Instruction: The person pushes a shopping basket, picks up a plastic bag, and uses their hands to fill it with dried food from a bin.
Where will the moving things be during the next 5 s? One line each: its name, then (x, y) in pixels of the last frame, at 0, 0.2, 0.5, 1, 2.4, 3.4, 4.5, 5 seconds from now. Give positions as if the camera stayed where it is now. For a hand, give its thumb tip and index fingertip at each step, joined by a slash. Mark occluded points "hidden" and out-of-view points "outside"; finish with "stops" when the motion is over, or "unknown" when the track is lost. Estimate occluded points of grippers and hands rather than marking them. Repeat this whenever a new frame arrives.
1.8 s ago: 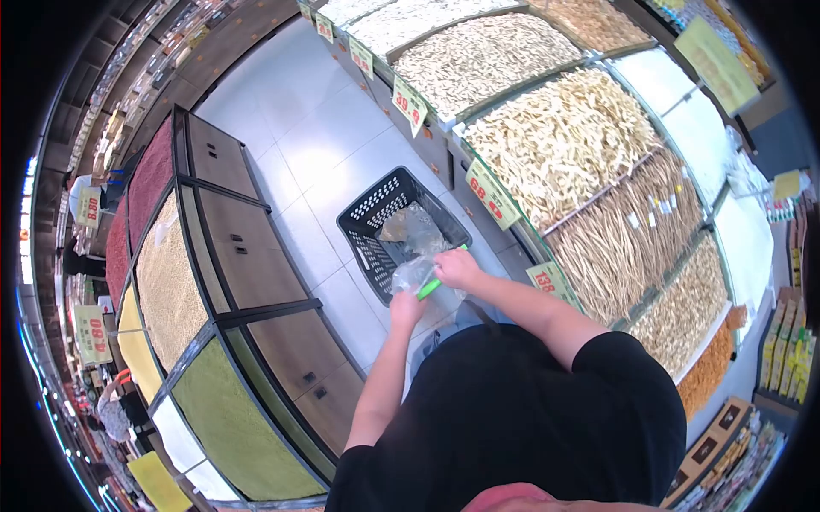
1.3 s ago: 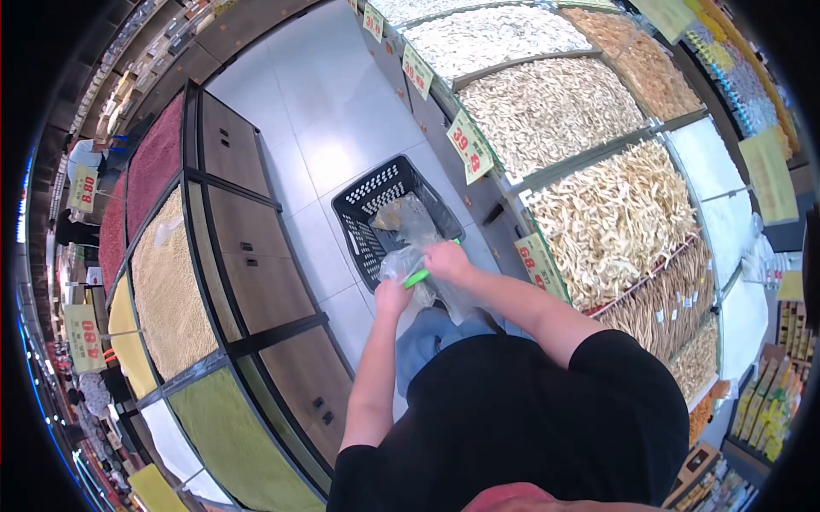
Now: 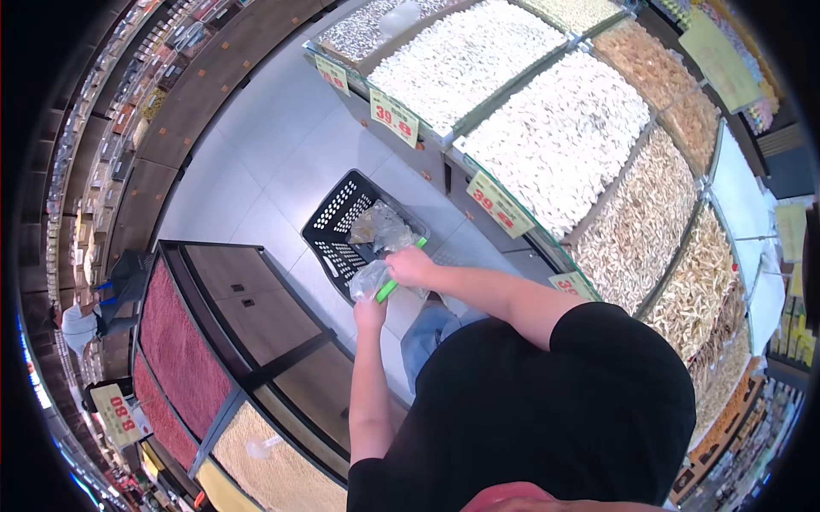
black shopping basket with green handle: (364, 236) (335, 217) (313, 195) (294, 151) (264, 106) (280, 120) (316, 191) (384, 255)
clear plastic bag: (368, 280) (344, 257) (320, 234) (294, 190) (295, 94) (286, 159) (339, 219) (395, 289)
left hand: (386, 297)/(378, 289) (358, 274)/(350, 263) (332, 249)/(324, 237) (299, 204)/(292, 197) (289, 95)/(295, 95) (279, 166)/(285, 181) (342, 227)/(348, 243) (402, 304)/(402, 315)
right hand: (393, 271)/(396, 268) (363, 246)/(368, 245) (338, 224)/(340, 221) (316, 161)/(312, 159) (311, 65)/(325, 63) (301, 165)/(303, 161) (376, 217)/(375, 213) (440, 300)/(440, 293)

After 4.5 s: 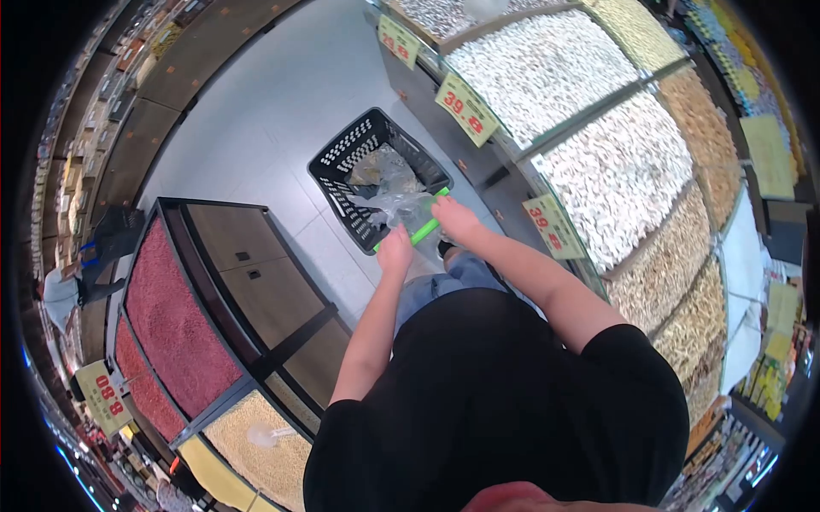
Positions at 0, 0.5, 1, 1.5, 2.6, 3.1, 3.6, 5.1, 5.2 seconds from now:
black shopping basket with green handle: (379, 179) (452, 270) (518, 345) (548, 412) (676, 408) stops
clear plastic bag: (397, 212) (448, 297) (499, 364) (535, 411) (659, 412) (678, 396) (694, 388) stops
left hand: (402, 224)/(401, 240) (453, 314)/(447, 322) (507, 381)/(498, 387) (536, 422)/(526, 423) (658, 417)/(648, 423) (685, 397)/(679, 396) (696, 382)/(693, 383) (703, 382)/(700, 379) (702, 382)/(699, 380)
right hand: (442, 221)/(440, 215) (490, 313)/(489, 306) (532, 376)/(532, 369) (558, 415)/(559, 410) (657, 418)/(657, 410) (679, 394)/(678, 393) (691, 389)/(692, 388) (697, 392)/(697, 393) (698, 394)/(699, 394)

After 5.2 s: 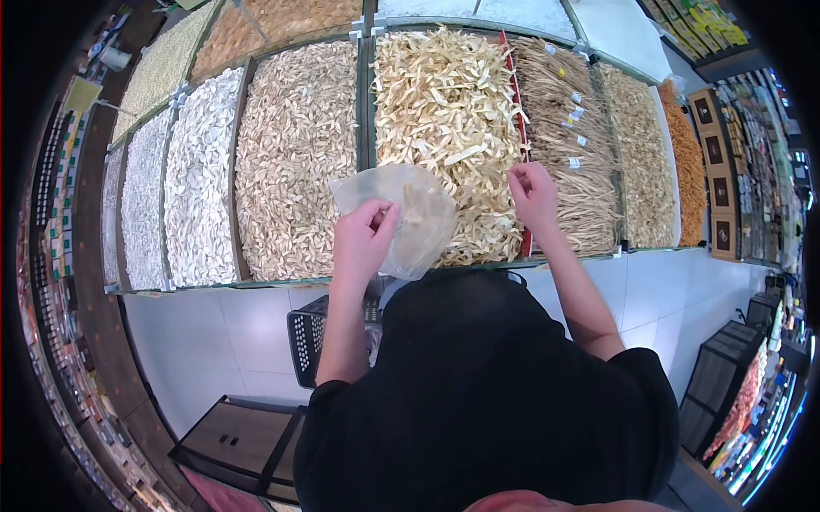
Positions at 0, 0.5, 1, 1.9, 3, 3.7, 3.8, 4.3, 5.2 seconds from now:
clear plastic bag: (406, 218) (408, 218) (377, 217) (396, 217) (405, 217) (428, 220) (427, 219) (426, 212) (422, 219)
pale dried root slice: (510, 169) (525, 157) (372, 236) hidden hidden hidden hidden hidden hidden
pale dried root slice: hidden hidden hidden (475, 174) (428, 205) hidden hidden hidden hidden
pale dried root slice: hidden hidden hidden hidden hidden (468, 149) (466, 150) (481, 175) (404, 216)
left hand: (396, 209)/(391, 211) (398, 206)/(397, 204) (346, 206)/(353, 205) (365, 207)/(371, 207) (373, 205)/(378, 203) (384, 210)/(388, 209) (385, 209)/(390, 209) (383, 199)/(388, 199) (375, 209)/(379, 207)
right hand: (511, 176)/(514, 174) (540, 168)/(542, 163) (416, 218)/(409, 200) (478, 181)/(488, 178) (443, 223)/(440, 207) (480, 167)/(476, 165) (481, 166)/(478, 163) (502, 187)/(500, 183) (517, 160)/(518, 150)

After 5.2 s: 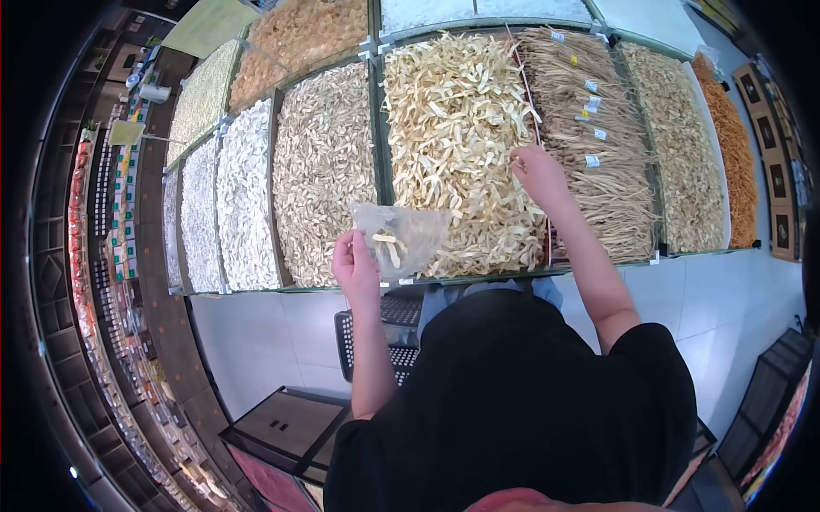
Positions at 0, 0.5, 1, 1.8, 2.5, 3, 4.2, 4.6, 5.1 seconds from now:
clear plastic bag: (402, 239) (398, 238) (384, 238) (358, 254) (384, 239) (388, 234) (385, 229) (384, 230) (378, 232)
pale dried root slice: hidden (507, 149) (406, 222) hidden hidden hidden hidden hidden hidden
pale dried root slice: hidden hidden hidden hidden hidden hidden (463, 154) (450, 168) (393, 221)
left hand: (356, 235)/(362, 232) (355, 233)/(361, 230) (352, 229)/(358, 226) (322, 240)/(330, 237) (346, 225)/(352, 222) (354, 218)/(360, 215) stops
right hand: (514, 167)/(515, 157) (508, 153)/(506, 147) (416, 226)/(409, 214) (383, 231)/(382, 224) (471, 155)/(479, 155) (501, 148)/(508, 150) (466, 157)/(469, 151) (455, 174)/(456, 167) (403, 223)/(403, 209)

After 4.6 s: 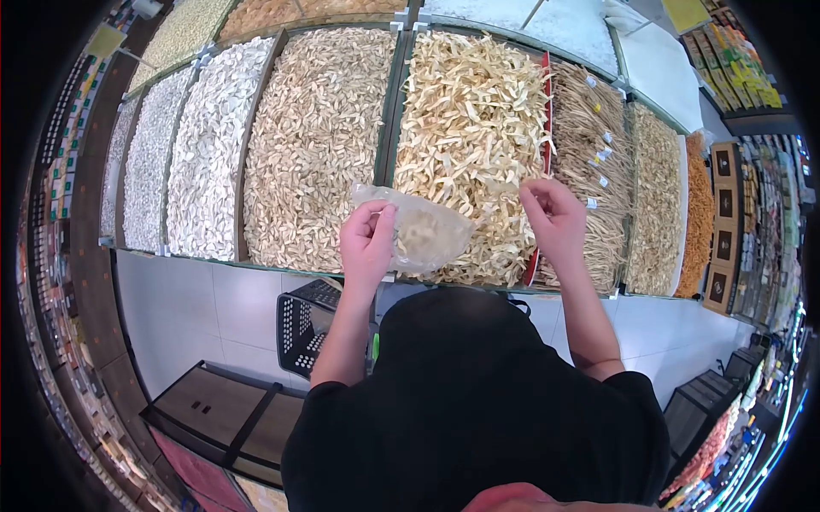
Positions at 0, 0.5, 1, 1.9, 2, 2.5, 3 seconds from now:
clear plastic bag: (423, 232) (415, 232) (424, 237) (424, 236) (426, 236) (408, 250) (397, 266)
pale dried root slice: (516, 188) (436, 223) hidden hidden hidden hidden hidden
pale dried root slice: hidden hidden (494, 141) (501, 215) (478, 230) hidden hidden
left hand: (389, 209)/(392, 208) (386, 210)/(389, 208) (386, 211)/(389, 208) (389, 209)/(393, 208) (388, 209)/(393, 207) (363, 229)/(368, 226) (356, 264)/(351, 252)
right hand: (521, 196)/(523, 189) (448, 230)/(448, 214) (492, 140)/(500, 135) (519, 200)/(522, 196) (487, 224)/(489, 214) (447, 230)/(452, 217) (420, 245)/(423, 243)

